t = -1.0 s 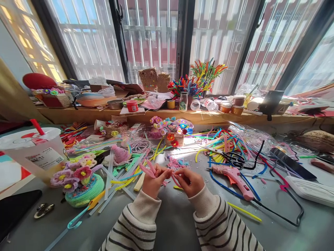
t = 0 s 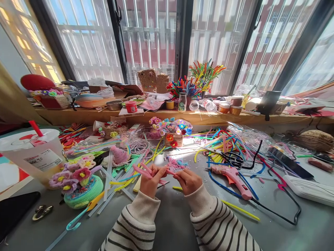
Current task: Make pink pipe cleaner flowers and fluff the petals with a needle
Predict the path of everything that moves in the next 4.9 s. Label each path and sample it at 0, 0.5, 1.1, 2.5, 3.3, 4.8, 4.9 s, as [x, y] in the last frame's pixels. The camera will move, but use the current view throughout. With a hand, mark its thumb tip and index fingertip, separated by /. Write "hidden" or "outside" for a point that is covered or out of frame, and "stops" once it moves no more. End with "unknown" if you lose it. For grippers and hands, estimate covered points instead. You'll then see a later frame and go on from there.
pink pipe cleaner: [156, 175] [159, 173] [162, 174] [175, 177] stops
left hand: [166, 168]/[155, 176] [166, 168]/[161, 175] [168, 167]/[160, 176] [178, 176]/[180, 180] [177, 177]/[177, 175] stops
right hand: [176, 175]/[174, 176] [176, 175]/[174, 177] [182, 168]/[180, 170] [185, 172]/[184, 167] [181, 173]/[179, 174] [178, 173]/[177, 169] [178, 174]/[176, 172]

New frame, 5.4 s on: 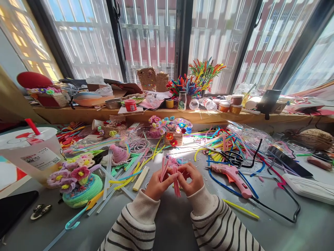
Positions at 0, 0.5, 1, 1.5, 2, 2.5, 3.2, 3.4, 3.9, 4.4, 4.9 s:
pink pipe cleaner: [174, 174] [173, 174] [173, 174] [171, 172] [171, 175] [171, 176] [172, 170] [172, 171] [177, 171] [180, 167] [180, 166]
left hand: [178, 175]/[176, 177] [175, 173]/[173, 174] [175, 173]/[173, 174] [171, 168]/[170, 170] [172, 168]/[170, 171] [176, 172]/[174, 172] [177, 175]/[177, 172] [177, 176]/[179, 176] [170, 168]/[172, 163] [166, 167]/[169, 163] [166, 167]/[169, 166]
right hand: [178, 173]/[177, 174] [176, 173]/[174, 176] [175, 175]/[174, 177] [174, 176]/[173, 176] [174, 174]/[172, 180] [174, 176]/[170, 178] [180, 170]/[174, 163] [181, 171]/[174, 165] [182, 171]/[175, 171] [190, 166]/[184, 168] [203, 162]/[196, 165]

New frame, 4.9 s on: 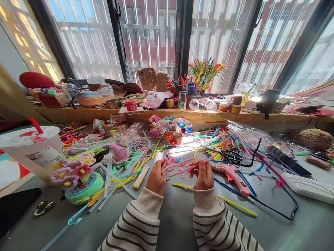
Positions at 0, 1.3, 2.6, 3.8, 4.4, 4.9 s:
pink pipe cleaner: [180, 165] [178, 172] [170, 170] [169, 172] [167, 174] [165, 169]
pink pipe cleaner: [185, 170] [142, 159] [115, 205] stops
right hand: [202, 161]/[196, 164] [187, 163]/[187, 165] [176, 172]/[172, 170] [172, 175]/[170, 178] [173, 176]/[169, 175] [166, 184]/[169, 171]

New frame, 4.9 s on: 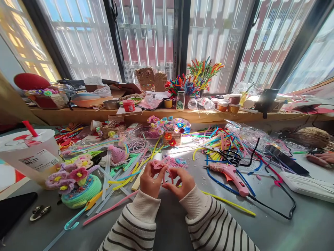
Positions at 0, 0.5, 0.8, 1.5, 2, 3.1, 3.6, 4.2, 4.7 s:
pink pipe cleaner: [163, 169] [161, 169] [160, 167] [160, 166] [160, 166] [164, 164] [169, 166] [173, 169] [174, 171]
left hand: [167, 167]/[161, 164] [162, 166]/[156, 166] [162, 165]/[156, 165] [163, 165]/[157, 163] [162, 164]/[156, 165] [160, 162]/[162, 163] [164, 165]/[165, 166] [177, 175]/[175, 173] [179, 178]/[177, 176]
right hand: [164, 184]/[167, 171] [169, 183]/[167, 172] [170, 181]/[168, 175] [171, 177]/[167, 178] [173, 172]/[170, 172] [186, 164]/[183, 162] [186, 168]/[182, 161] [181, 170]/[178, 169] [180, 170]/[179, 168]

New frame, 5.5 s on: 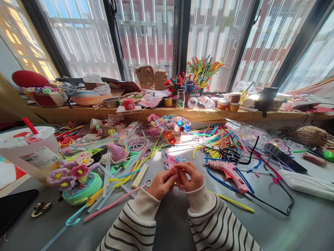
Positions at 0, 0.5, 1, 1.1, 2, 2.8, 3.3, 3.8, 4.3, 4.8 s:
pink pipe cleaner: [176, 175] [175, 179] [162, 171] [147, 165] [156, 168] [166, 162] [167, 159] [170, 161] [172, 163] [173, 163]
pink pipe cleaner: [114, 204] [114, 204] [114, 204] [114, 204] [164, 178] [193, 162] [193, 161] [193, 164] [190, 163] [187, 163]
left hand: [180, 176]/[181, 184] [178, 175]/[180, 187] [167, 170]/[172, 169] [155, 170]/[158, 165] [159, 180]/[162, 173] [175, 167]/[173, 167] [169, 161]/[173, 160] [174, 168]/[178, 162] [175, 170]/[182, 164] [176, 172]/[184, 161]
right hand: [179, 169]/[174, 167] [178, 170]/[172, 167] [182, 167]/[179, 161] [185, 166]/[180, 161] [168, 181]/[168, 165] [186, 161]/[184, 157] [190, 159]/[189, 161] [186, 162]/[185, 166] [184, 162]/[182, 165] [182, 164]/[179, 168]

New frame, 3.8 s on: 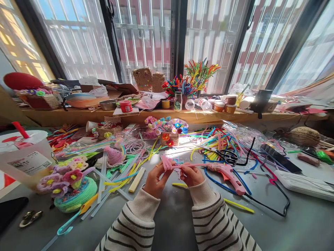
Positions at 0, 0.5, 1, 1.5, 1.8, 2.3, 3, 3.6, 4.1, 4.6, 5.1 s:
pink pipe cleaner: [167, 163] [169, 165] [170, 166] [170, 165] [172, 168] [173, 164] [169, 168] [167, 165] [165, 164] stops
pink pipe cleaner: [190, 166] [187, 165] [185, 166] [182, 167] [183, 167] [187, 164] [185, 168] [178, 165] [175, 169] [175, 172] [172, 170]
left hand: [171, 170]/[176, 164] [173, 172]/[179, 166] [173, 175]/[181, 163] [172, 173]/[180, 164] [176, 175]/[181, 176] [165, 165]/[162, 173] [174, 173]/[177, 168] [170, 166]/[173, 165] [168, 165]/[172, 166] [169, 167]/[170, 164] [163, 165]/[167, 166]
right hand: [183, 164]/[182, 168] [182, 164]/[179, 167] [179, 166]/[177, 170] [179, 167]/[176, 173] [183, 164]/[186, 180] [186, 162]/[183, 169] [179, 167]/[183, 182] [174, 168]/[172, 170] [174, 170]/[175, 164] [173, 171]/[172, 172] [173, 172]/[172, 173]

